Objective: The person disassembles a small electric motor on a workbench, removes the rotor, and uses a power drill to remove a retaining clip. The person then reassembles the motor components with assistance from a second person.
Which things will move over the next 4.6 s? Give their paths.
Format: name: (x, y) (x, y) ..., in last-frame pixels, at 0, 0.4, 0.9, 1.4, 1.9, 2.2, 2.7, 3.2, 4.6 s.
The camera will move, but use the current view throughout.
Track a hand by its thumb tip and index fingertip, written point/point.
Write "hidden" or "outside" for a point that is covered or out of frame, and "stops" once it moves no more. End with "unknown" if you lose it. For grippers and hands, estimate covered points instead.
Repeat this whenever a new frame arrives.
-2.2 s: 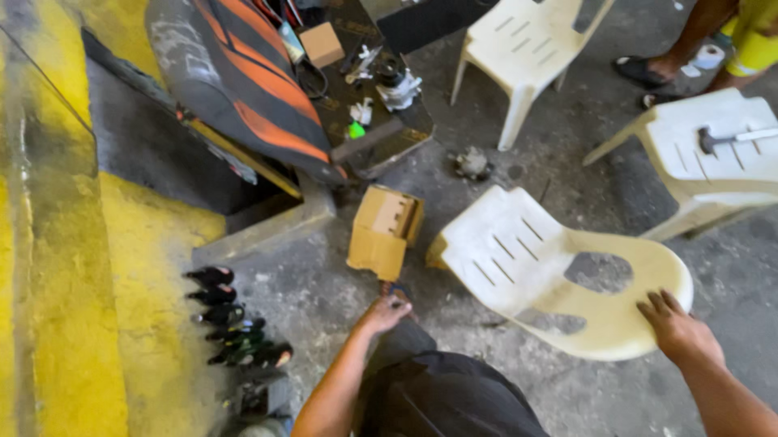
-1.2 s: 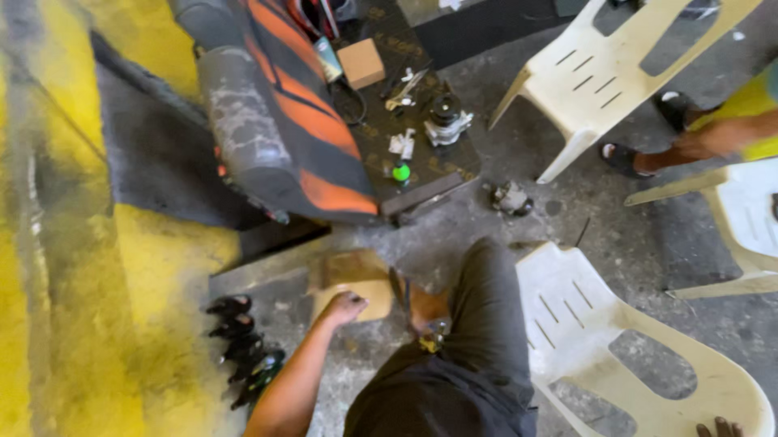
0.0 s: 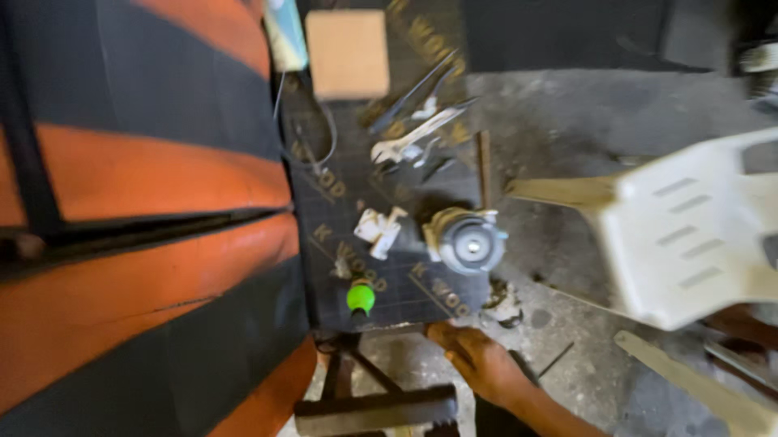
silver compressor motor with black pulley: (464, 240) (464, 240) (464, 240) (464, 240) (464, 240) (464, 240) (464, 240) (476, 260) (441, 275)
left hand: (393, 365)/(382, 373) (392, 349)/(385, 353) (441, 426)/(430, 418) outside outside outside (587, 430)/(595, 410) (475, 311)/(463, 251) (466, 331)/(451, 263)
right hand: (449, 360)/(442, 338) (427, 376)/(426, 360) (449, 390)/(445, 374) (474, 408)/(474, 401) (475, 413)/(476, 405) (480, 425)/(480, 412) (476, 421)/(473, 410) (497, 306)/(502, 290) (449, 326)/(456, 278)

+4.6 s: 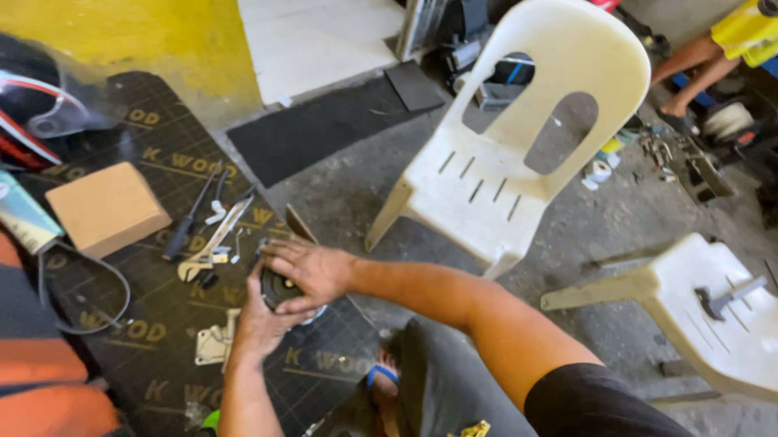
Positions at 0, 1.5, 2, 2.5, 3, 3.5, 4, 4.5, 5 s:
silver compressor motor with black pulley: (286, 289) (285, 275) (302, 266) (314, 254) (320, 243) (315, 252) (312, 257) stops
left hand: (312, 310)/(265, 257) (306, 280)/(285, 256) (323, 296)/(282, 259) (324, 276)/(294, 256) (335, 279)/(285, 249) (327, 279)/(279, 251) (334, 286)/(294, 256) (295, 276)/(291, 246) (328, 288)/(273, 256)
right hand: (284, 309)/(263, 259) (245, 290)/(251, 268) (274, 301)/(255, 282) (264, 293)/(255, 278) (283, 297)/(260, 286) (275, 306)/(254, 282) (281, 304)/(257, 293) (291, 318)/(249, 294) (286, 305)/(261, 293)

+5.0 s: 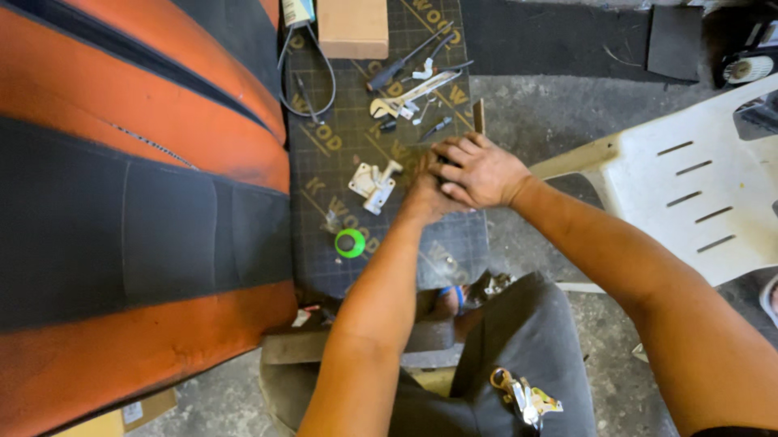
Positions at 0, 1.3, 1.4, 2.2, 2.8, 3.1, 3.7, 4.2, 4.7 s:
silver compressor motor with black pulley: (456, 180) (452, 181) (451, 179) (453, 163) (469, 139) (471, 147) (475, 156) (470, 150) (465, 153)
left hand: (471, 207)/(450, 148) (471, 201)/(456, 149) (471, 201)/(457, 149) (465, 181)/(461, 132) (462, 218)/(451, 168) (458, 219)/(452, 187) (455, 203)/(439, 187) (451, 203)/(440, 190) (450, 211)/(440, 201)
right hand: (446, 191)/(434, 168) (439, 156)/(443, 137) (435, 162)/(440, 139) (454, 187)/(472, 152) (462, 210)/(474, 164) (464, 225)/(482, 190) (487, 274)/(492, 255) (484, 281)/(486, 263) (481, 283)/(483, 267)

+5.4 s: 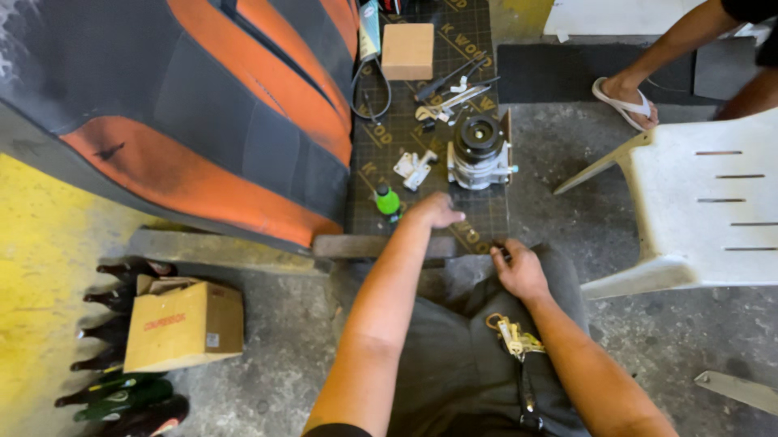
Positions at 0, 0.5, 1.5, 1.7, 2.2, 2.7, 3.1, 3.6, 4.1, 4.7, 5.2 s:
silver compressor motor with black pulley: (479, 152) (479, 152) (484, 154) (485, 157) (477, 161) (469, 173) (467, 176) (465, 172) (456, 166) (460, 173) (461, 176)
left hand: (462, 217)/(448, 210) (455, 219)/(441, 218) (501, 158)/(482, 111) (502, 155)/(478, 116) (474, 140)/(443, 130) (436, 158)/(426, 170) (433, 163)/(424, 175) (467, 150)/(447, 149) (475, 166)/(469, 160) (449, 161)/(453, 160) (450, 161)/(450, 161)
right hand: (493, 251)/(497, 244) (493, 251)/(496, 247) (516, 169)/(517, 178) (513, 171)/(501, 187) (507, 165)/(505, 173) (477, 167)/(500, 152) (510, 150)/(508, 162) (503, 162)/(508, 164) (503, 168)/(507, 171) stops

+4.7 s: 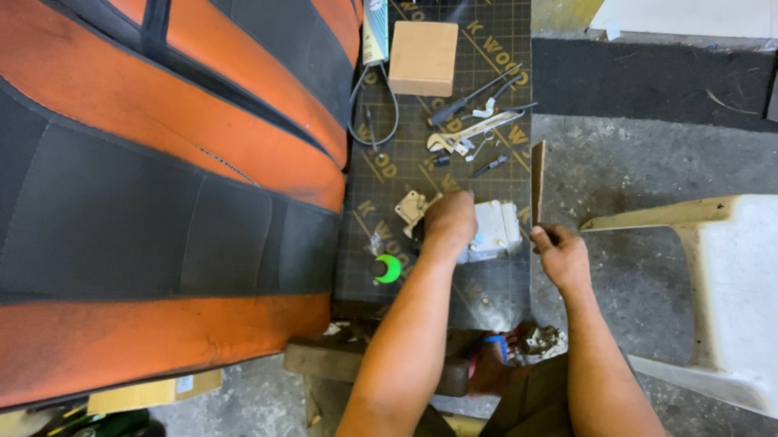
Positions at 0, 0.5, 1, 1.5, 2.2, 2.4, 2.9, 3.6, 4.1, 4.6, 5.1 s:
silver compressor motor with black pulley: (477, 231) (478, 230) (478, 232) (473, 230) (470, 226) (471, 227) (471, 228) (468, 231) (468, 232) (465, 242) (460, 243)
small light-blue cap: (479, 238) hidden hidden hidden hidden hidden hidden hidden hidden (517, 210) (515, 229)
left hand: (464, 215)/(469, 210) (465, 211)/(465, 206) (473, 216)/(471, 223) (478, 235)/(472, 228) (476, 241)/(470, 239) (479, 236)/(472, 241) (482, 232)/(470, 231) (479, 242)/(476, 234) (476, 224)/(471, 228) (514, 215)/(531, 206) (506, 233)/(511, 224)
right hand: (536, 230)/(538, 230) (538, 229)/(538, 230) (535, 230)/(534, 232) (511, 238)/(524, 217) (517, 230)/(523, 221) (517, 230)/(524, 221) (513, 233)/(522, 222) (510, 238)/(522, 226) (512, 238)/(521, 226) (514, 237)/(524, 229) (502, 236)/(513, 218)

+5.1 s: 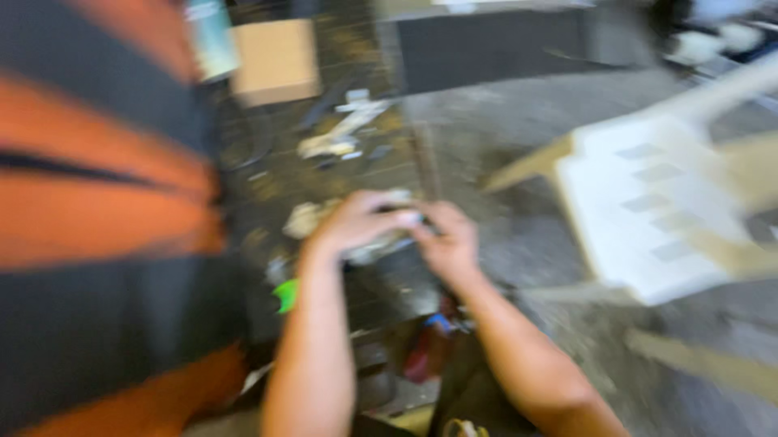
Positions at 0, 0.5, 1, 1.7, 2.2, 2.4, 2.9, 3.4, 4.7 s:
silver compressor motor with black pulley: (371, 240) (390, 229) (371, 239) (361, 228) stops
small light-blue cap: (413, 218) (403, 208) (399, 214) (401, 207) (376, 224) (427, 189) (400, 207) (392, 213) (374, 229)
left hand: (411, 219)/(415, 208) (397, 210)/(388, 208) (385, 198)/(368, 201) (363, 198)/(342, 198) (362, 196)/(346, 203) (356, 193)/(337, 195) (353, 190)/(333, 193) (356, 193)/(338, 197) (357, 196)/(343, 202)
right hand: (409, 222)/(415, 203) (402, 219)/(405, 196) (387, 225)/(393, 209) (394, 214)/(395, 198) (378, 228)/(377, 212) (416, 195)/(419, 183) (397, 212)/(392, 194) (387, 217)/(388, 204) (373, 240)/(370, 223)

